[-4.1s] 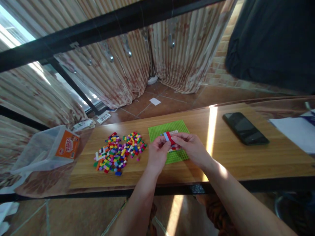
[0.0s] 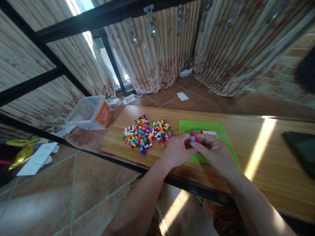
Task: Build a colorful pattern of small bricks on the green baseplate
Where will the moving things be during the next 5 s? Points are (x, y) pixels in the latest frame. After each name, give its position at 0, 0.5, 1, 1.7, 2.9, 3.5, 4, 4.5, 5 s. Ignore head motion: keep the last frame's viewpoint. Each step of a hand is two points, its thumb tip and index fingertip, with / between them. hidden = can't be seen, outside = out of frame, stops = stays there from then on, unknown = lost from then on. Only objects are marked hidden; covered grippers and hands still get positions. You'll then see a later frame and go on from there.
long pale blue brick: (193, 139) (171, 141) (169, 142) (167, 145) stops
long red brick: (193, 134) (175, 142) stops
small pink-purple brick: hidden (164, 146) (164, 146) (180, 141) (207, 145) (207, 143) (207, 143) (207, 144) hidden
left hand: (198, 149)/(193, 148) (150, 146)/(150, 146) (152, 144)/(152, 145) (157, 144)/(158, 145) (204, 157)/(207, 145) (207, 159)/(206, 148) (207, 159)/(206, 147) (207, 160)/(206, 148) (179, 136)/(179, 131)
right hand: (191, 143)/(190, 141) (171, 145)/(170, 142) (164, 148)/(162, 147) (181, 142)/(178, 142) (210, 142)/(205, 146) (211, 142)/(207, 143) (209, 142)/(207, 143) (209, 142)/(207, 144) (213, 138)/(210, 140)

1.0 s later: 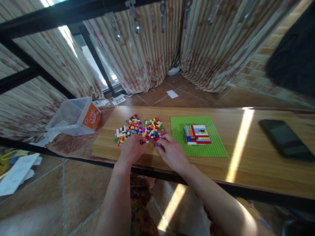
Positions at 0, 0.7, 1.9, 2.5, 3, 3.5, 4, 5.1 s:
small pink-purple brick: (158, 144) (173, 138) (198, 138) (198, 137) (198, 137) (198, 138) hidden hidden
left hand: (146, 143)/(146, 144) (151, 142)/(152, 144) (197, 150)/(198, 139) (199, 152)/(198, 141) (199, 152)/(198, 141) (199, 153)/(198, 141) (172, 132)/(172, 127) (148, 143)/(150, 138)
right hand: (158, 146)/(156, 145) (174, 138)/(171, 138) (200, 136)/(197, 140) (201, 135)/(198, 137) (200, 136)/(198, 137) (200, 136)/(198, 138) (203, 131)/(201, 134) (189, 141)/(191, 128)

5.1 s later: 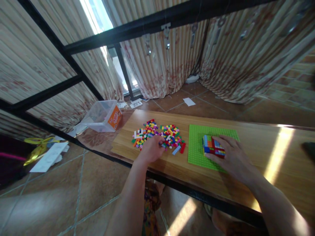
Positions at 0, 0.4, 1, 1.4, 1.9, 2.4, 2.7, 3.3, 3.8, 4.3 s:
small sky blue brick: hidden (166, 139) (197, 150) (196, 148) (172, 135) (173, 138) (183, 142) (188, 143) (191, 145) (193, 145)
left hand: (163, 148)/(165, 144) (167, 145)/(169, 139) (201, 154)/(202, 141) (199, 152)/(198, 147) (175, 138)/(178, 133) (175, 140)/(176, 136) (184, 144)/(186, 143) (206, 151)/(212, 153) (186, 146)/(195, 141) (192, 147)/(198, 144)
right hand: (207, 153)/(210, 139) (208, 151)/(211, 138) (198, 148)/(195, 148) (199, 146)/(195, 146) (181, 145)/(179, 145) (179, 146)/(177, 138) (201, 140)/(196, 137) (237, 136)/(235, 135) (237, 140)/(231, 137) (230, 142)/(227, 140)

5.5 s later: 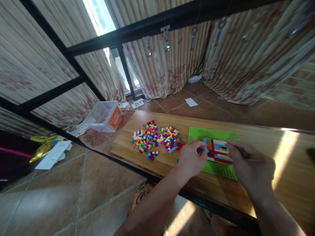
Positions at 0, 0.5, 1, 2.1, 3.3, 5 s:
small sky blue brick: (205, 149) (210, 151) (209, 150) (212, 150) (212, 149) hidden
left hand: (204, 152)/(208, 149) (208, 153)/(212, 150) (208, 153)/(211, 149) (209, 149)/(209, 153) stops
right hand: (229, 145)/(226, 143) (235, 144)/(230, 142) (239, 144)/(233, 142) (219, 153)/(211, 150) (213, 151)/(210, 149) (215, 148)/(217, 141)

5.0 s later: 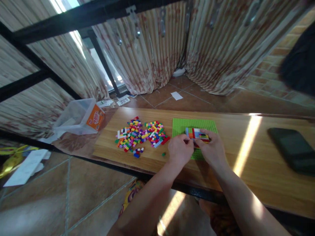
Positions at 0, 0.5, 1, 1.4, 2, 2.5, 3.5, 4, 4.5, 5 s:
small dark blue brick: hidden hidden hidden (168, 137) (179, 142) (206, 139) (194, 140) (194, 140) hidden hidden
small lavender brick: hidden hidden hidden (165, 138) (180, 146) hidden hidden (189, 142) (184, 141) (188, 142)
left hand: (192, 140)/(193, 144) (153, 129)/(155, 128) (136, 137)/(137, 136) (166, 139)/(166, 143) (182, 144)/(180, 144) (179, 138)/(175, 142) (184, 143)/(184, 146) (188, 145)/(190, 144) (185, 144)/(187, 140) (194, 146)/(188, 143)

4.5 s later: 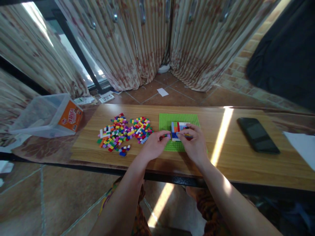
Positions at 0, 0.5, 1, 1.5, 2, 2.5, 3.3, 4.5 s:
small lavender brick: (169, 136) (172, 136) (180, 132) (183, 131) (174, 132) (171, 134) (174, 133) (178, 134)
small green brick: hidden (171, 135) (165, 133) (144, 129) hidden hidden hidden hidden
left hand: (170, 138)/(172, 135) (177, 139)/(173, 137) (167, 133)/(165, 133) (142, 131)/(146, 127) (174, 136)/(176, 129) (168, 135)/(171, 135) (171, 135)/(175, 133) (175, 130)/(173, 126)
right hand: (179, 133)/(178, 134) (174, 136)/(172, 134) (182, 131)/(179, 126) (181, 133)/(181, 129) (176, 132)/(175, 130) (184, 130)/(181, 129) (183, 131)/(180, 131) (192, 128)/(191, 126)

